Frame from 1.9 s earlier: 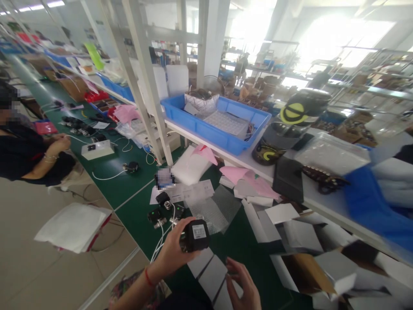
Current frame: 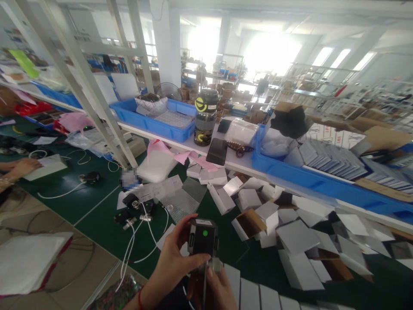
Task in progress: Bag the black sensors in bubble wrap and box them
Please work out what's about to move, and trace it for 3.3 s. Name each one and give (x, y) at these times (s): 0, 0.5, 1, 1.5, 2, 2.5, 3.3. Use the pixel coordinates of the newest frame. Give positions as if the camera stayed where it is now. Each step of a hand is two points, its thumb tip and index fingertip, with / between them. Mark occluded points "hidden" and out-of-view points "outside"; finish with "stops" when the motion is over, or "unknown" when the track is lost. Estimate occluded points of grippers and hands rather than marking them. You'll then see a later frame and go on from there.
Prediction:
black sensor with metal fitting and white cable: (203, 239) (202, 235) (208, 244) (202, 244) (209, 268) (200, 258) (184, 249)
left hand: (202, 256)/(195, 218) (200, 250)/(192, 215) (205, 259)/(201, 230) (207, 269)/(196, 216) outside/(218, 242) (203, 289)/(204, 232) (187, 253)/(186, 236)
right hand: (208, 266)/(192, 266) (206, 260)/(198, 252) (214, 260)/(198, 285) (206, 267)/(201, 249) (209, 259)/(208, 244) (211, 264)/(211, 246) (207, 249)/(207, 260)

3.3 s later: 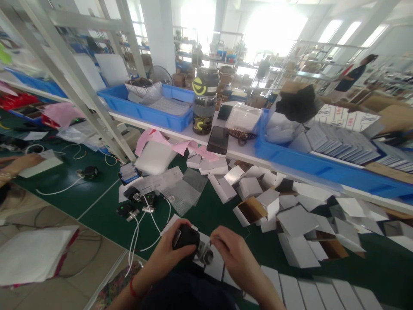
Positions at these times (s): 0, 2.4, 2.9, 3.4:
black sensor with metal fitting and white cable: (187, 240) hidden hidden (194, 233)
clear bubble wrap bag: (181, 196) (178, 192) (179, 192) (178, 222)
left hand: (191, 244)/(189, 228) (193, 206)/(191, 203) (189, 203)/(186, 204) (197, 238)/(193, 240)

